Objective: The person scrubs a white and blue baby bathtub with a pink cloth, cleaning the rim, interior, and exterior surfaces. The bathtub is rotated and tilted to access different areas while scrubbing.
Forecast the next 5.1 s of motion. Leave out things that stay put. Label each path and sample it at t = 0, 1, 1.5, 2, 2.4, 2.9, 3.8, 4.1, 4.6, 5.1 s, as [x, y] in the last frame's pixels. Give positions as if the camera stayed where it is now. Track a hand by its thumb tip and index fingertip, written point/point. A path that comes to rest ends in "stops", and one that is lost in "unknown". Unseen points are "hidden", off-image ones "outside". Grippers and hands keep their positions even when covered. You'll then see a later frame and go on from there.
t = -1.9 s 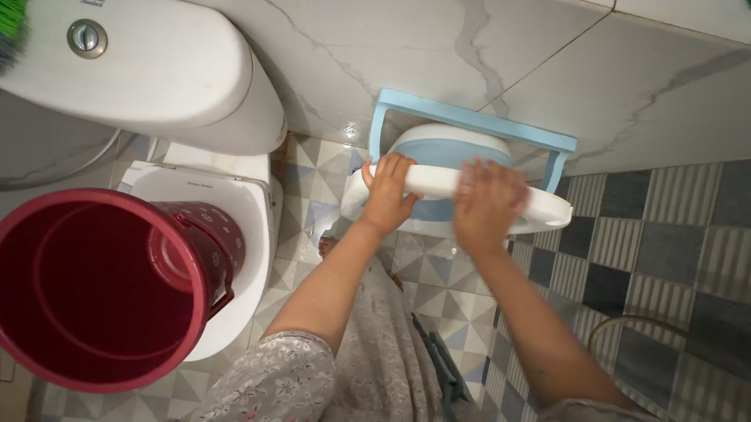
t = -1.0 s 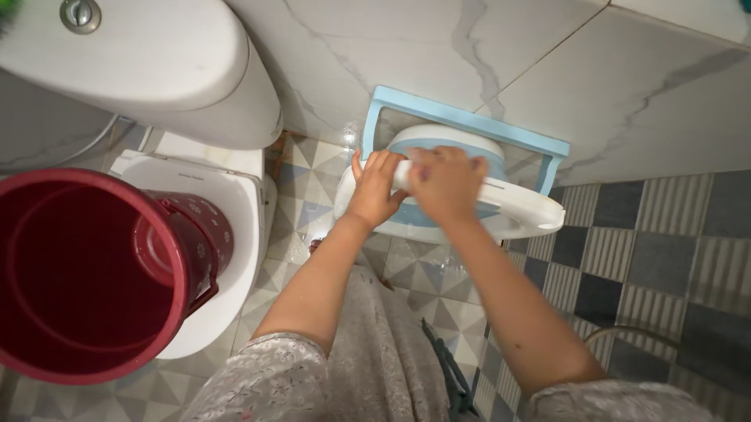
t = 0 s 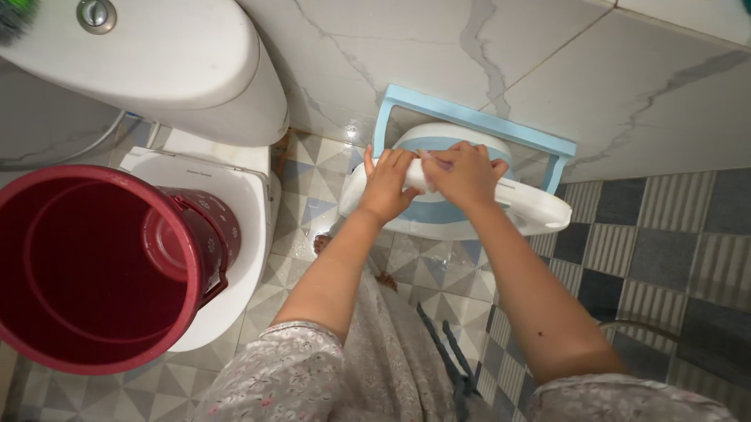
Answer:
white and blue baby bathtub: [454, 188] [458, 188] [463, 187] [473, 183] [492, 184] [497, 177] [492, 184] [490, 181] [493, 182] [490, 176]
pink cloth: [442, 165] [447, 165] [475, 168] [536, 184] [532, 180] [548, 178] [542, 199] [563, 203] [582, 210] [580, 198]
left hand: [419, 194]/[416, 161] [414, 187]/[419, 157] [423, 190]/[416, 157] [420, 189]/[419, 148] [510, 161]/[491, 160] [505, 152]/[482, 168] [494, 152]/[470, 168] stops
right hand: [422, 159]/[428, 161] [421, 187]/[424, 156] [453, 178]/[455, 161] [517, 182]/[535, 163] [522, 188]/[528, 169] [538, 184]/[545, 163] [544, 183]/[541, 184] [555, 185]/[552, 187] [574, 192]/[571, 186] [575, 190]/[572, 184]

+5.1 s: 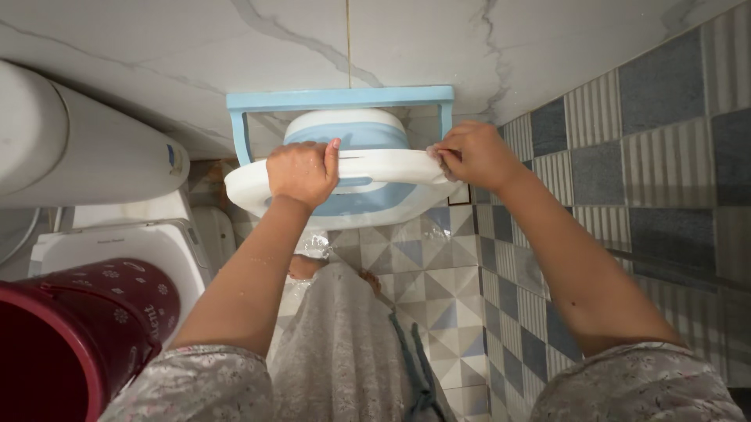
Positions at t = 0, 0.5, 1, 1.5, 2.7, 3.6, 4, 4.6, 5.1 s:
white and blue baby bathtub: [346, 171] [347, 174] [348, 174] [345, 172] [326, 188] [325, 185] [334, 187] [354, 174] [331, 173]
pink cloth: [445, 163] [444, 164] [441, 163] [435, 158] [347, 175] [357, 169] [254, 182] [448, 162] [430, 125]
left hand: [335, 143]/[324, 166] [335, 144]/[325, 167] [336, 143]/[325, 166] [331, 143]/[320, 166] [225, 175]/[244, 164] [254, 176]/[270, 167] [250, 172]/[274, 173] [254, 157]/[272, 164] [398, 182]/[377, 137]
right hand: [437, 156]/[433, 151] [442, 155]/[437, 153] [440, 155]/[434, 152] [435, 153]/[429, 148] [343, 180]/[341, 146] [355, 164]/[352, 152] [251, 186]/[266, 177] [455, 143]/[448, 158] [444, 121]/[433, 136]

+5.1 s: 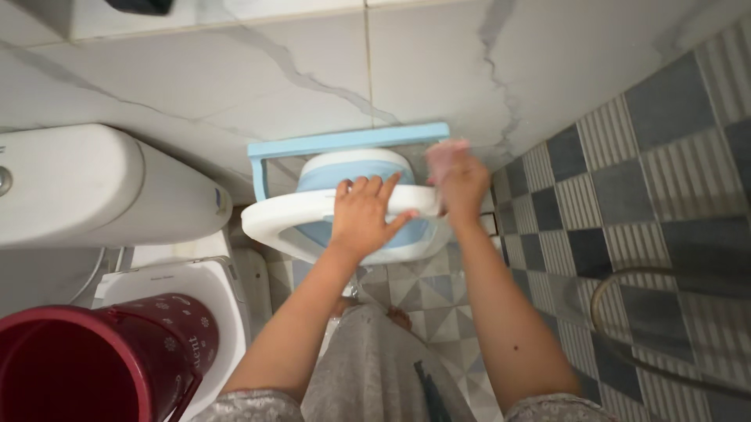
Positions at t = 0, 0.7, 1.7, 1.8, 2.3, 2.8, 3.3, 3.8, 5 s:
pink cloth: [444, 159] [446, 193] [458, 226] [454, 237] [450, 210] [428, 204] [442, 210] [415, 198] [441, 221]
left hand: [415, 211]/[395, 172] [422, 200]/[397, 186] [441, 218]/[415, 201] [440, 217]/[414, 201] [400, 200]/[366, 198] [408, 195]/[374, 202] [405, 194]/[374, 197] [406, 196]/[373, 201] [405, 195]/[371, 204]
right hand: [456, 155]/[447, 169] [432, 215]/[443, 193] [448, 253]/[454, 218] [454, 261]/[455, 234] [470, 209]/[461, 193] [443, 200]/[431, 182] [448, 196]/[430, 183] [430, 195]/[411, 180] [451, 210]/[443, 190]

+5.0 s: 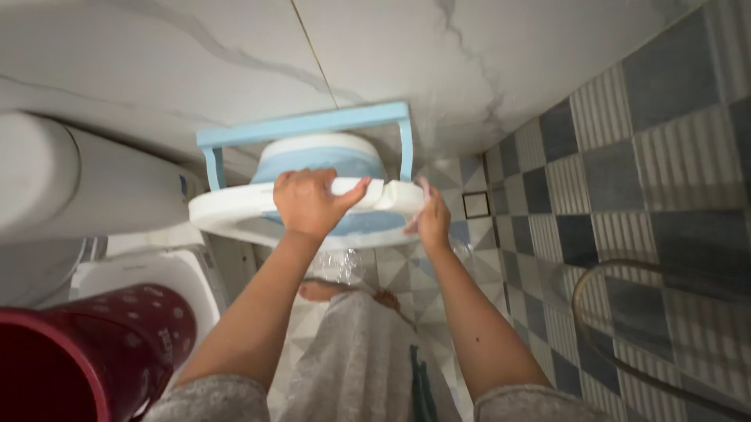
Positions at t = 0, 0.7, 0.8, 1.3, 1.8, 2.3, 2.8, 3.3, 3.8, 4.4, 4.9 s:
white and blue baby bathtub: [317, 195] [331, 213] [331, 213] [331, 213] [331, 213] [331, 213] [331, 213] [325, 214] [325, 218] [330, 232] [351, 206]
pink cloth: [419, 205] [455, 241] [460, 255] [469, 302] [477, 298] [428, 299] [440, 253] [410, 140] [411, 175] [395, 182] [457, 146]
left hand: [368, 180]/[332, 190] [334, 249]/[329, 244] [321, 282]/[318, 278] [367, 398]/[383, 373] outside outside [388, 307]/[395, 278] [388, 207]/[362, 156] [385, 196]/[354, 150] [401, 201]/[376, 164] [330, 230]/[292, 171]
right hand: [429, 193]/[421, 172] [461, 215]/[460, 211] [467, 230]/[461, 227] [473, 282]/[465, 281] [475, 277]/[464, 268] [419, 295]/[411, 273] [439, 245]/[431, 232] [428, 142]/[423, 129] [415, 188]/[417, 165] [402, 193]/[401, 173] [464, 140]/[447, 144]

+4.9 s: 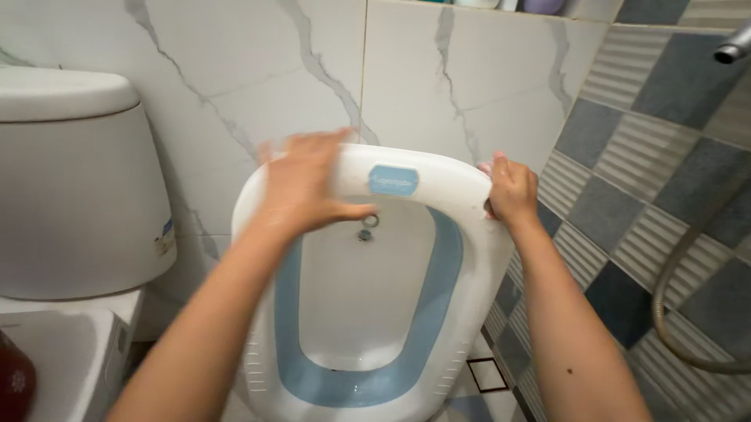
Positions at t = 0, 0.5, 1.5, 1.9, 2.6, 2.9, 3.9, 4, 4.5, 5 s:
white and blue baby bathtub: [366, 281] [382, 291] [413, 303] [408, 368] outside [419, 421] [434, 416] [435, 414] [432, 419] [430, 421]
pink cloth: [490, 168] [396, 146] [498, 177] [614, 336] outside outside outside outside outside outside
left hand: [371, 217]/[351, 138] [377, 195]/[363, 152] [357, 301]/[350, 270] [398, 330]/[408, 304] outside/[495, 414] outside/[505, 418] outside outside outside outside/[506, 396]
right hand: [498, 154]/[480, 172] [404, 158]/[395, 150] [493, 170]/[499, 200] [611, 323]/[603, 348] outside outside outside outside outside outside

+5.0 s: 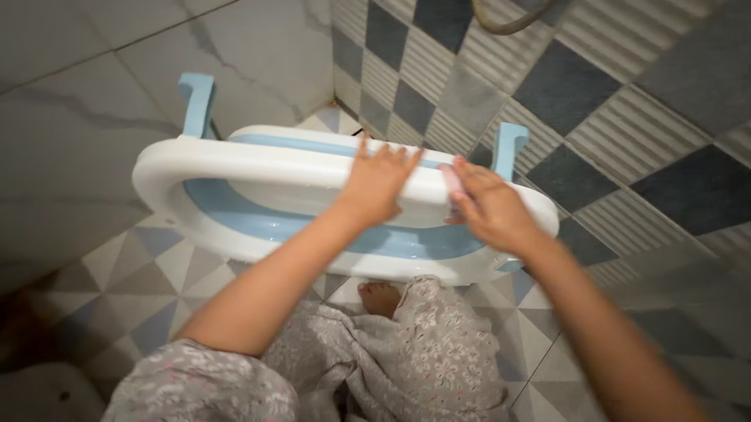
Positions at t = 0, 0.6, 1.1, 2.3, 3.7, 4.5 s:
white and blue baby bathtub: [340, 205] [337, 202] [342, 202] [338, 202] [346, 192] [342, 158]
pink cloth: [453, 191] [354, 168] [330, 165] [348, 167] [358, 150] [194, 52]
left hand: [391, 206]/[412, 146] [318, 177]/[313, 157] [327, 177]/[324, 157] [235, 161]/[210, 109] [233, 140]/[213, 105] [170, 126]/[44, 60]
right hand: [455, 195]/[456, 161] [349, 184]/[364, 164] [332, 182]/[341, 142] [346, 192]/[346, 143] [345, 171]/[349, 133] [187, 102]/[215, 48]

